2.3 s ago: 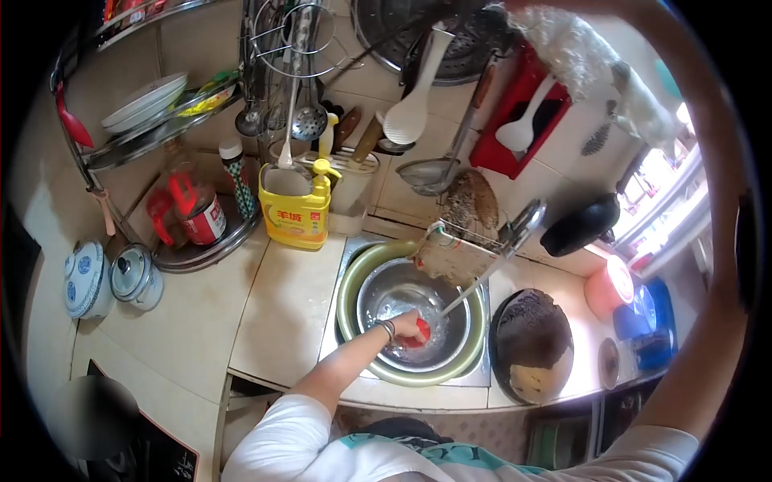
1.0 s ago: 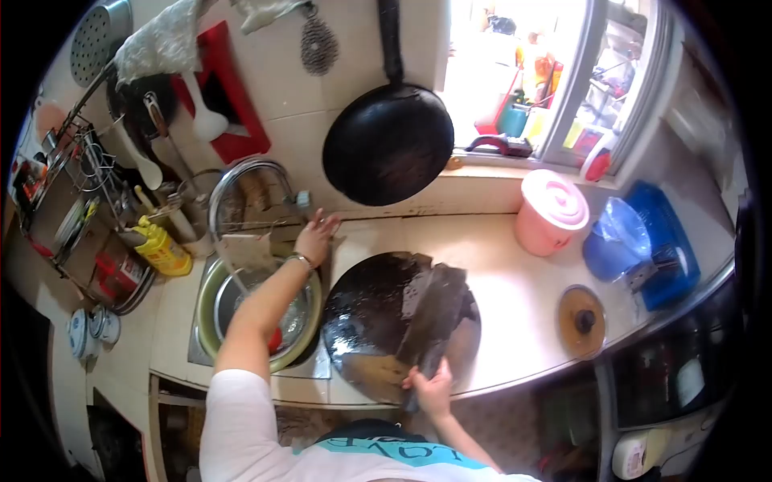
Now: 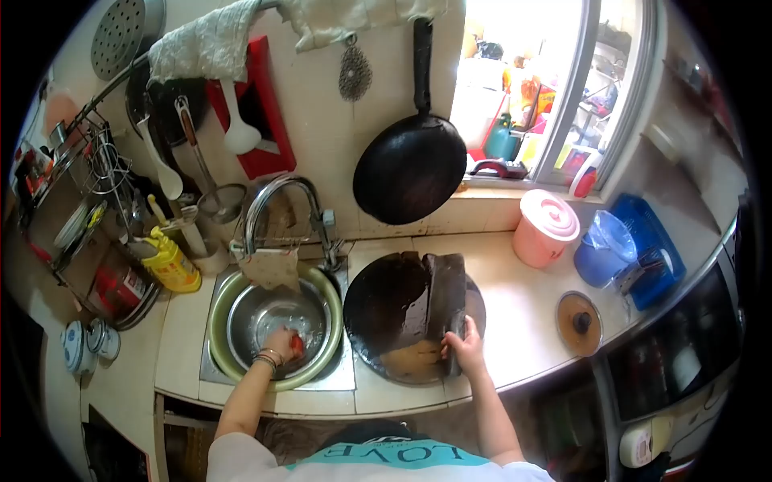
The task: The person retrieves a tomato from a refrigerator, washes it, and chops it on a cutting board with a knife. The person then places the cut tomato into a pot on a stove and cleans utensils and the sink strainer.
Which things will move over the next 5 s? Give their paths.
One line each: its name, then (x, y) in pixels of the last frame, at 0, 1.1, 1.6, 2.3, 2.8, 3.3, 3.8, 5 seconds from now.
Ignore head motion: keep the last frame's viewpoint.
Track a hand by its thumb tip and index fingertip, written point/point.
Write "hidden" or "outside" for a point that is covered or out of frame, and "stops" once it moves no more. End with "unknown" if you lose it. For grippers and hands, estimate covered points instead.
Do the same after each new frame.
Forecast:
red tomato: (296, 345) (386, 310) (387, 306) (425, 318) (415, 320) (400, 314) stops
dark metal cleaver: (446, 301) (416, 310) (402, 294) (445, 298) (437, 314) (417, 305) (419, 315) (417, 293)
left hand: (300, 356)/(293, 335) (401, 325)/(387, 301) (408, 327)/(388, 297) (404, 342)/(416, 314) (416, 334)/(401, 320) (410, 334)/(398, 317) (401, 333)/(393, 321) (394, 334)/(401, 309)
right hand: (448, 335)/(455, 318) (437, 343)/(440, 328) (413, 325)/(418, 308) (468, 328)/(470, 311) (459, 351)/(464, 335) (433, 332)/(437, 318) (445, 346)/(448, 331) (441, 327)/(445, 312)

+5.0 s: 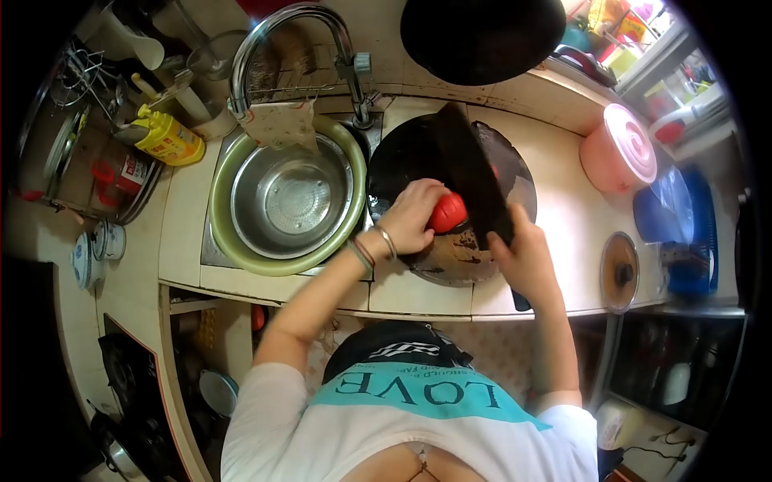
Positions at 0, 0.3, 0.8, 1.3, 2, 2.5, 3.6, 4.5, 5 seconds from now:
red tomato: (448, 212) (450, 218) (434, 197) (428, 195) (434, 194) (477, 201) (487, 187) stops
dark metal cleaver: (473, 181) (530, 224) (468, 200) (454, 205) (457, 163) (537, 181) (532, 194) (514, 185) (515, 168)
left hand: (430, 223)/(446, 194) (429, 225)/(471, 206) (435, 220)/(423, 174) (430, 211)/(418, 179) (437, 214)/(419, 173) (488, 183)/(477, 149) (490, 194)/(480, 170) (480, 190)/(472, 175) (474, 193)/(467, 176)
right hand: (494, 236)/(504, 217) (528, 270)/(535, 263) (482, 256)/(493, 236) (474, 254)/(485, 241) (478, 209)/(485, 192) (539, 218)/(540, 206) (538, 231)/(544, 216) (523, 216)/(533, 205) (519, 204)/(529, 196)

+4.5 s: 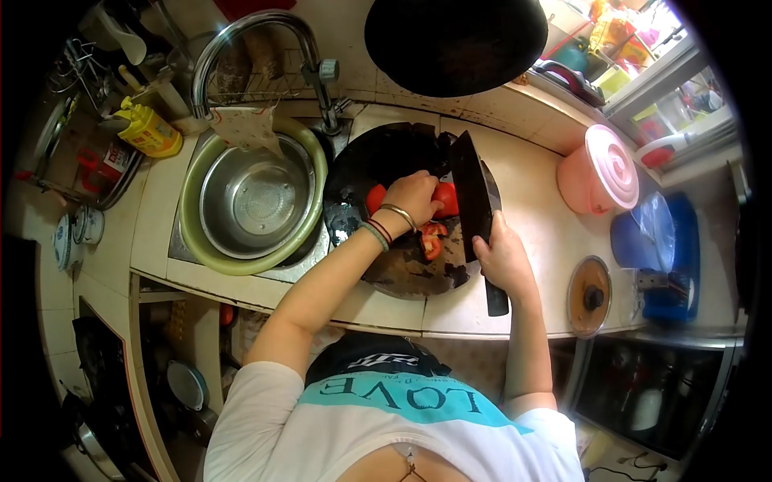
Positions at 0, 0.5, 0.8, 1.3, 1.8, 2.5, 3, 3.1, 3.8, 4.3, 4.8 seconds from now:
dark metal cleaver: (473, 202) (475, 186) (461, 202) (457, 193) (451, 191) (522, 227) (488, 199) (477, 199) (450, 169) (508, 201) (466, 232)
left hand: (439, 205)/(432, 189) (432, 208)/(427, 190) (431, 209)/(424, 195) (425, 207)/(420, 197) (425, 207)/(419, 203) (425, 205)/(466, 211) (450, 207)/(438, 165) (448, 205)/(436, 170) (445, 202)/(436, 179) (455, 211)/(460, 187) (428, 235)/(432, 185)
right hand: (479, 236)/(492, 225) (475, 223)/(488, 215) (471, 242)/(484, 231) (468, 237)/(484, 228) (454, 228)/(465, 216) (516, 263)/(522, 258) (494, 245)/(504, 234) (491, 243)/(501, 229) (464, 205)/(475, 194) (512, 231)/(512, 221) (466, 266)/(468, 254)

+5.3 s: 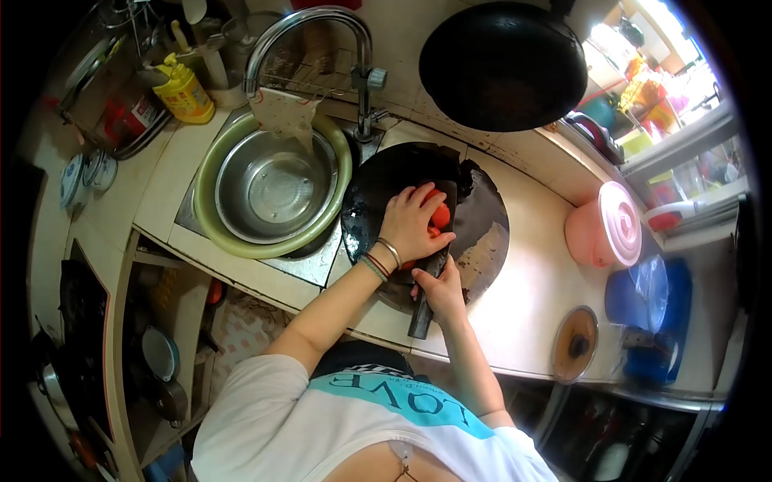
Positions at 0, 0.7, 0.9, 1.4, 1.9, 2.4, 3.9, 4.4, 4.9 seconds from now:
red tomato: (435, 216) (474, 217) (432, 226) (153, 422) outside outside outside stops
dark metal cleaver: (438, 239) (453, 262) (411, 283) (180, 454) outside outside (131, 481) stops
left hand: (448, 236)/(442, 196) (481, 252)/(473, 229) (443, 269)/(430, 234) (177, 442)/(151, 431) outside outside (122, 480)/(121, 481) stops
right hand: (417, 269)/(426, 255) (443, 289)/(450, 275) (408, 307)/(414, 291) (199, 464)/(189, 450) outside outside unknown

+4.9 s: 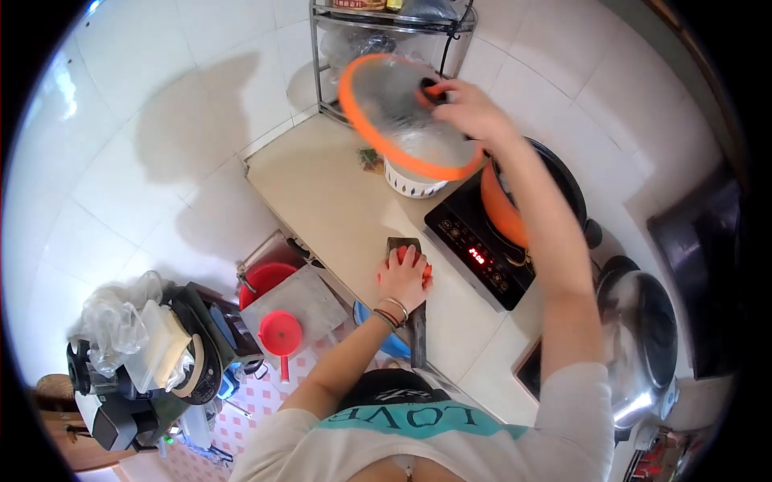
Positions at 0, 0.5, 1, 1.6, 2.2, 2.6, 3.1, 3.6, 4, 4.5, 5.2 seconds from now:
red tomato: (410, 263) (408, 263) (411, 264) (416, 263) (430, 259) (577, 176) (539, 191) (520, 201) (520, 201) (520, 201) hidden
dark metal cleaver: (409, 283) (409, 283) (409, 283) (410, 285) (419, 286) (569, 208) (578, 193) (591, 195) (614, 227) (601, 410) outside
glass pot lid with orange rim: (413, 116) (414, 155) (419, 160) (419, 160) (419, 160) (419, 160) (419, 160) (424, 162) (422, 160) (465, 123) (546, 189)
left hand: (427, 279)/(422, 258) (428, 278)/(422, 257) (428, 277)/(423, 256) (432, 277)/(430, 258) (442, 274)/(439, 254) (578, 179)/(568, 164) (560, 175)/(552, 176) (442, 145)/(420, 131) (439, 154)/(430, 153) (466, 109)/(470, 101) (549, 177)/(541, 170)
right hand: (439, 113)/(437, 96) (420, 150)/(423, 142) (429, 174)/(442, 160) (415, 339)/(413, 345) (425, 352)/(425, 350) (570, 262)/(565, 268) (571, 230)/(575, 242) (581, 242)/(581, 245) (580, 289)/(577, 280) (581, 430)/(591, 402) outside

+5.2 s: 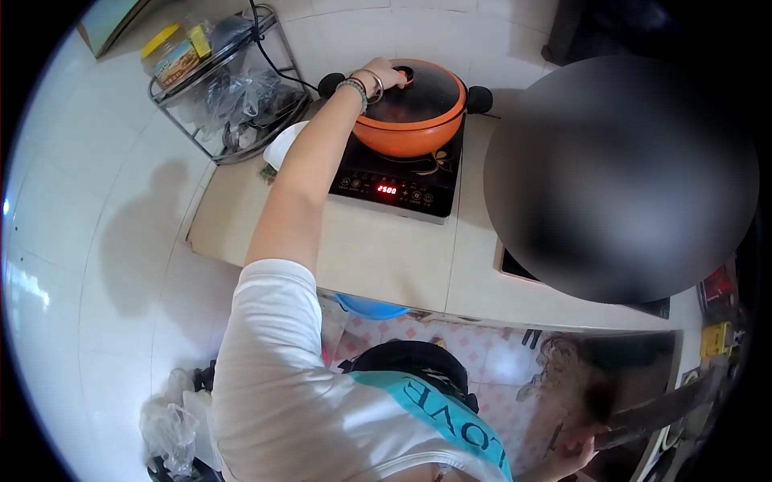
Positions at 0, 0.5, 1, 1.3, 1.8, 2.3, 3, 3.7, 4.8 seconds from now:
dark metal cleaver: (663, 410) (622, 440) (600, 457) (625, 472) (647, 468) (678, 429) (670, 395) (673, 405) (676, 409)
left hand: (400, 82)/(392, 82) (314, 190)/(316, 177) (453, 307)/(458, 278) (640, 386)/(642, 383) (675, 401)/(675, 403) (668, 384)/(664, 383) (668, 398)/(667, 393) (672, 396)/(673, 391) (675, 403)/(672, 399)
right hand: (593, 435)/(603, 422) (558, 455)/(565, 446) (573, 459)/(580, 447) outside (628, 479)/(626, 479) (666, 438)/(665, 439) (675, 408)/(668, 411) (671, 408)/(666, 409) (670, 420)/(672, 418)

